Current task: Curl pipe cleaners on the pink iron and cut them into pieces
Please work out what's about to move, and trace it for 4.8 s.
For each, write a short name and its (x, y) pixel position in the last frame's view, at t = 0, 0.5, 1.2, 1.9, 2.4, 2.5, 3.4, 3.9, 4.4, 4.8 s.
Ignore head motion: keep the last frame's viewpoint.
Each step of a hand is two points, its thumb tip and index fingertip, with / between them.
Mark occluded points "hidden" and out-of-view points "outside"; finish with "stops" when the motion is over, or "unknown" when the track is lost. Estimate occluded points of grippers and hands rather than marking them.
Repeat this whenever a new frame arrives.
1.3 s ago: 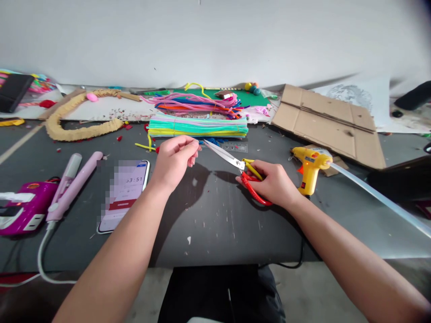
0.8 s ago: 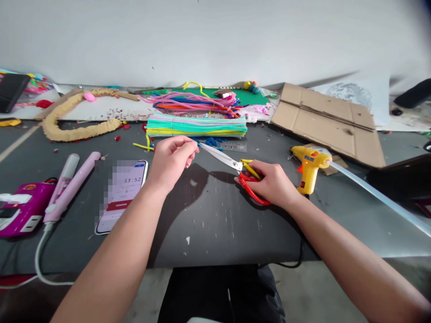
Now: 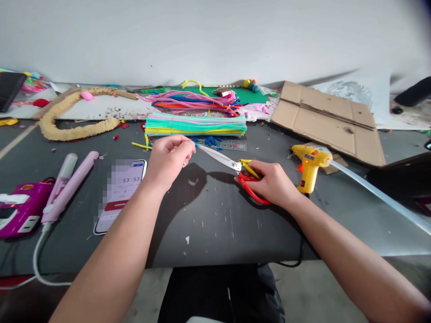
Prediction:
left hand: (194, 147)/(193, 153) (194, 148)/(193, 152) (193, 149)/(188, 159) (193, 152)/(188, 161) (193, 151)/(190, 159) (194, 150)/(191, 158) (196, 149)/(188, 161) stops

